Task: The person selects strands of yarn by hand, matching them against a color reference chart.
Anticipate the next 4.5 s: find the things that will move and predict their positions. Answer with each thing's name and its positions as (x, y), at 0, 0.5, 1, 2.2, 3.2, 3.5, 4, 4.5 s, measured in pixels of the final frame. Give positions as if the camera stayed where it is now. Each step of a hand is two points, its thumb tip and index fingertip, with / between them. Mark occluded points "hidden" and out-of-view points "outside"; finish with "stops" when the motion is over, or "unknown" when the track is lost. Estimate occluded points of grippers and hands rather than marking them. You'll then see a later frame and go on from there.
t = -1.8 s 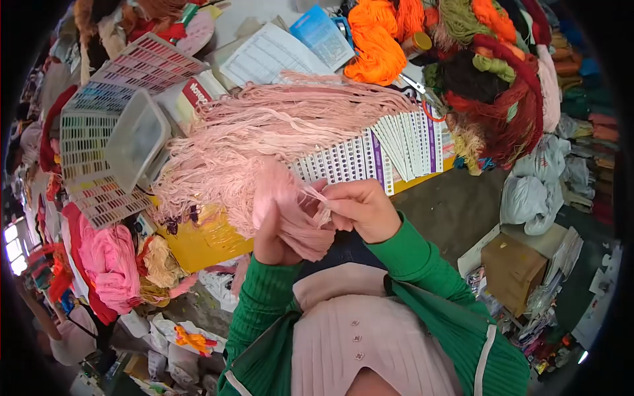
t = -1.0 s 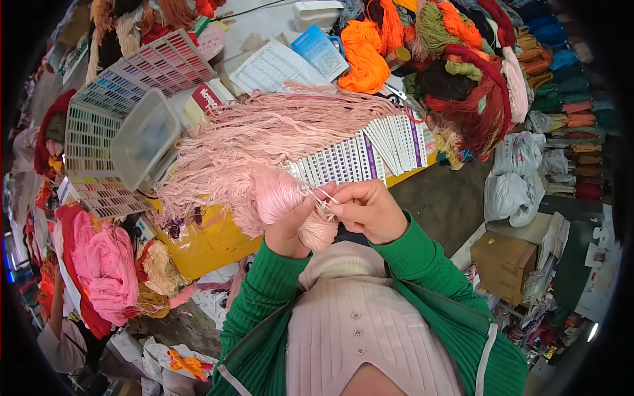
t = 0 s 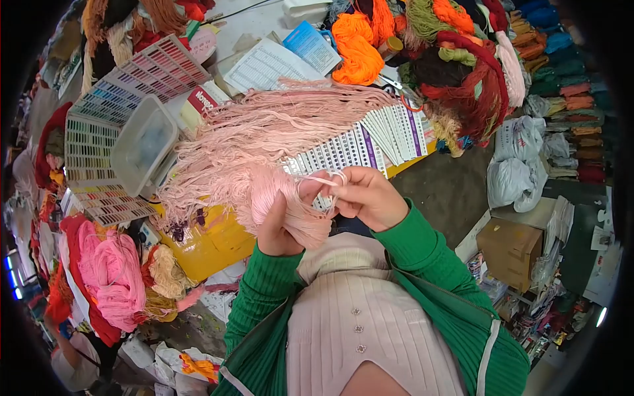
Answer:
thick bundle of pale pink yarn: (272, 196) (289, 182) (252, 193) (325, 135) (282, 126) (333, 132) (315, 154) (300, 172)
thin bunch of pale pink strands: (320, 182) (332, 178) (452, 153) (407, 124) hidden hidden hidden hidden
left hand: (277, 192)/(320, 177) (293, 188)/(325, 173) (189, 199)/(192, 199) (357, 131)/(356, 133) (272, 123)/(270, 118) (342, 130)/(348, 128) (329, 151)/(359, 147) (336, 177)/(356, 165)
right hand: (338, 189)/(336, 194) (341, 192)/(338, 192) (506, 135)/(505, 138) (366, 135)/(365, 124) (359, 137)/(359, 124) (366, 140)/(365, 143) (356, 169)/(351, 170) (356, 181)/(347, 180)

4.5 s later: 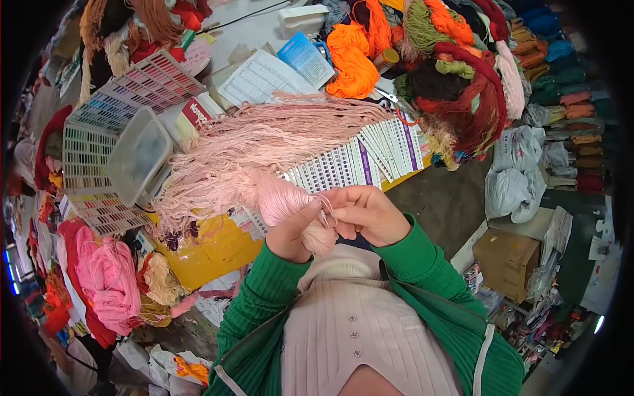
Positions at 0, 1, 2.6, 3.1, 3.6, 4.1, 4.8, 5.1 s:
thick bundle of pale pink yarn: (280, 201) (272, 196) (249, 196) (323, 149) (326, 140) (329, 142) (303, 143) (316, 155)
thin bunch of pale pink strands: (325, 206) (321, 196) (469, 128) (417, 136) (413, 140) (410, 141) hidden hidden
white punched card with purple stripe: hidden hidden hidden hidden (380, 168) (375, 165) (370, 166) (370, 160)
left hand: (315, 207)/(337, 194) (279, 197)/(320, 188) (236, 179)/(237, 181) (359, 147)/(355, 147) (356, 142)/(356, 142) (356, 147)/(356, 148) (303, 157)/(311, 153) (324, 159)/(339, 153)
right hand: (335, 212)/(327, 210) (329, 211)/(322, 210) (453, 129)/(451, 128) (371, 140)/(372, 136) (365, 148)/(364, 136) (364, 144)/(363, 136) (358, 153)/(360, 140) (350, 168)/(345, 170)

